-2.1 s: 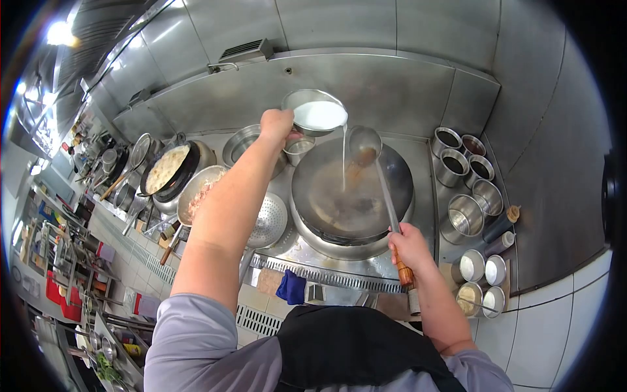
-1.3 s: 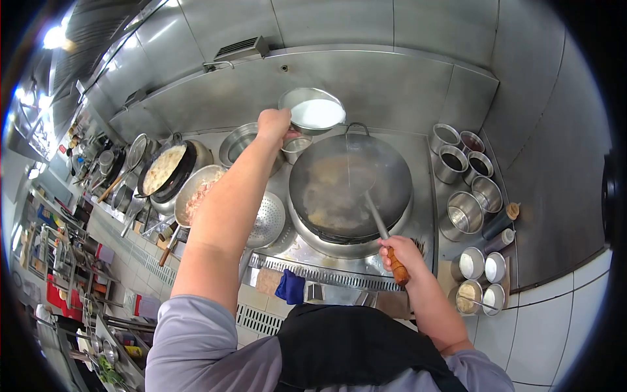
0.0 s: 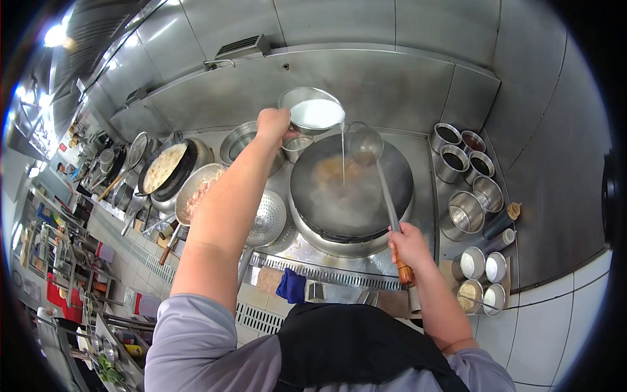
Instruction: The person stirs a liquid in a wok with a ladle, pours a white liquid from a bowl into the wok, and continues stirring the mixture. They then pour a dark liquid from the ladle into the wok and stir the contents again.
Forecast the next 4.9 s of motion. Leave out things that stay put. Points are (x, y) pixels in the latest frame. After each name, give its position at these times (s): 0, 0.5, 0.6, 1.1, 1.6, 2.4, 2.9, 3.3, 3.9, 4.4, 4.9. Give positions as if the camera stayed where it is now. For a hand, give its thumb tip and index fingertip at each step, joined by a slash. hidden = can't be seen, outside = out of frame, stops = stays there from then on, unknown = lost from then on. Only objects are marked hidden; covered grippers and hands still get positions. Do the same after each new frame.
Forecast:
long steel ladle with wooden handle: (386, 192) (402, 188) (398, 199) (384, 193) (399, 187) (395, 176) (381, 214) (387, 186) (384, 210) (385, 185) (393, 203)
right hand: (388, 233)/(388, 234) (402, 229)/(407, 222) (395, 239)/(400, 236) (387, 234)/(387, 235) (400, 227)/(405, 222) (397, 225)/(401, 220) (383, 245)/(384, 248) (388, 232)/(390, 238) (388, 243)/(395, 240) (388, 234)/(389, 236) (392, 242)/(398, 238)

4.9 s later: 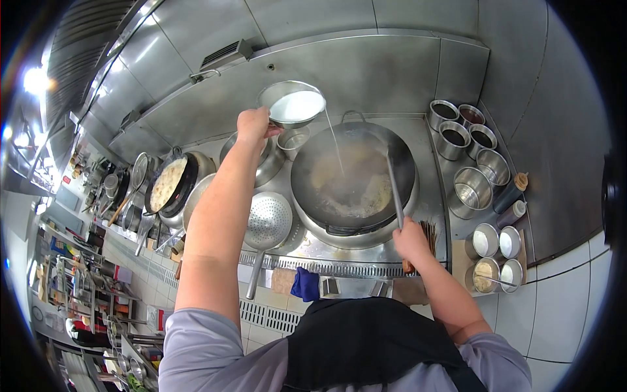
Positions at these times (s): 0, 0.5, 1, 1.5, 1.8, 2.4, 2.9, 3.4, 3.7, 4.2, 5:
long steel ladle with wooden handle: (395, 189) (382, 176) (395, 188) (381, 180) (392, 163) (382, 194) (395, 161) (378, 199) (383, 166) (393, 189) (391, 154)
right hand: (398, 229)/(405, 224) (389, 223)/(393, 229) (397, 226)/(404, 221) (390, 224)/(393, 228) (402, 216)/(405, 211) (388, 229)/(390, 233) (406, 209)/(412, 202) (388, 229)/(387, 233) (394, 219)/(396, 222) (398, 227)/(405, 220) (400, 216)/(401, 210)

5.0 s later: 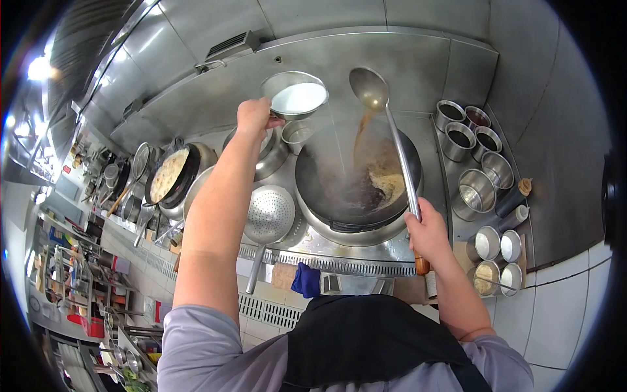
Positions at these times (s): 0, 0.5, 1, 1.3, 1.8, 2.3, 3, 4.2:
steel bowl of white liquid: (295, 95) (298, 95) (299, 96) (299, 94) (298, 98) (298, 94) (305, 96) (302, 106)
long steel ladle with wooden handle: (400, 152) (384, 199) (397, 154) (402, 176) (391, 180) (408, 169) (394, 153) (400, 150)
left hand: (269, 103)/(274, 107) (271, 102)/(275, 106) (272, 104)/(275, 108) (273, 102)/(276, 106) (272, 104)/(277, 108) (272, 102)/(277, 106) (280, 101)/(284, 105) (280, 114)/(283, 120)
right hand: (407, 215)/(408, 209) (390, 228)/(391, 233) (404, 210)/(406, 208) (405, 215)/(412, 212) (396, 219)/(394, 220) (414, 212)/(421, 208) (404, 208)/(403, 204) (411, 204)/(414, 193)

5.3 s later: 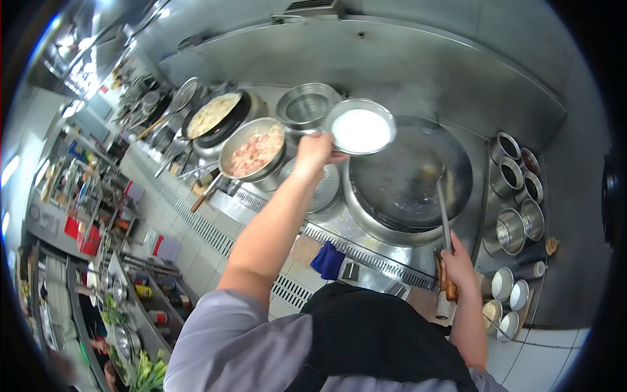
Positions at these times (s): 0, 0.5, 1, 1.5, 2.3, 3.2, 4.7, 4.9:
steel bowl of white liquid: (360, 127) (347, 149) (319, 161) (315, 168) (317, 172) (329, 171) stops
long steel ladle with wooden handle: (444, 214) (438, 205) (435, 209) (425, 210) (440, 211) (440, 206) (436, 200) (428, 226)
left hand: (332, 137)/(337, 139) (322, 162)/(327, 162) (293, 177)/(297, 181) (291, 185)/(296, 188) (294, 188)/(299, 190) (304, 185)/(307, 187) stops
right hand: (440, 251)/(441, 238) (436, 244)/(442, 223) (429, 243)/(438, 224) (425, 240)/(432, 221) (438, 249)/(445, 229) (439, 250)/(444, 228) (435, 237)/(443, 217) (431, 263)/(433, 242)

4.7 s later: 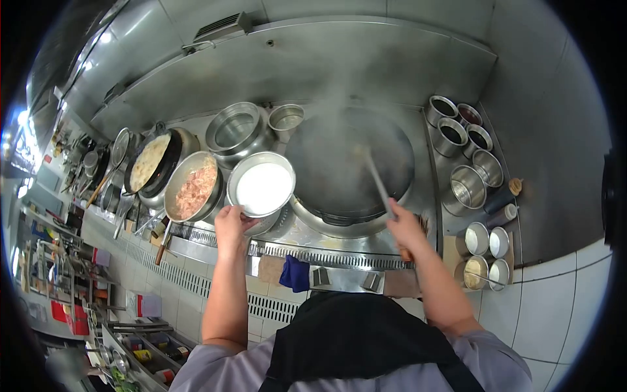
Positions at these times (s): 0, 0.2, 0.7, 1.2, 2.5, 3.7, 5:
steel bowl of white liquid: (262, 184) (260, 188) (259, 194) (261, 195) (333, 273) (347, 282) (347, 282)
long steel ladle with wooden handle: (379, 184) (378, 212) (389, 205) (393, 194) (398, 190) (362, 188) (392, 170)
left hand: (240, 206)/(244, 209) (239, 208)/(243, 211) (237, 217)/(242, 220) (241, 216)/(245, 219) (313, 290)/(317, 294) (310, 291)/(314, 302) (357, 223)/(348, 225)
right hand: (390, 220)/(392, 198) (393, 246)/(389, 226) (404, 243)/(404, 223) (403, 230)/(405, 208) (416, 223)/(412, 201) (377, 211)/(373, 200) (398, 190)/(402, 169)

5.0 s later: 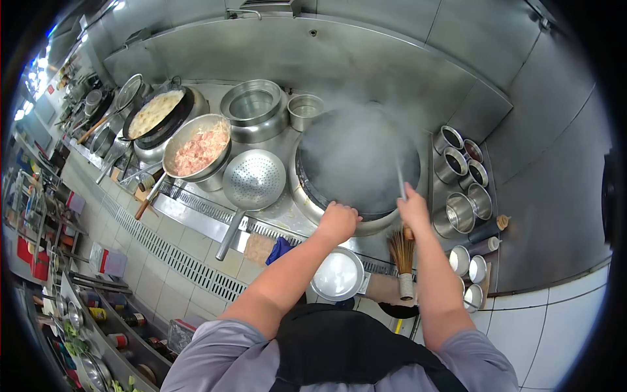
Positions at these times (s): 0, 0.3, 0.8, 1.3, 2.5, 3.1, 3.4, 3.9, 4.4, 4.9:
long steel ladle with wooden handle: (401, 178) (386, 209) (397, 207) (389, 195) (382, 194) (368, 210) (368, 196) (367, 205) (378, 215) (391, 203)
left hand: (359, 218)/(350, 219) (358, 219)/(350, 219) (359, 225)/(355, 218) (337, 264)/(335, 259) (257, 274)/(251, 277) (232, 313)/(225, 313) (233, 318)/(227, 320) (234, 307)/(227, 306) (239, 300)/(233, 299) (237, 302)/(231, 302)
right hand: (402, 198)/(409, 180) (395, 235)/(391, 219) (402, 236)/(404, 214) (391, 218)/(395, 200) (382, 215)/(386, 201) (378, 243)/(380, 227) (375, 221)/(379, 205) (379, 236)/(381, 220) (393, 247)/(395, 231) (393, 237)/(396, 220)

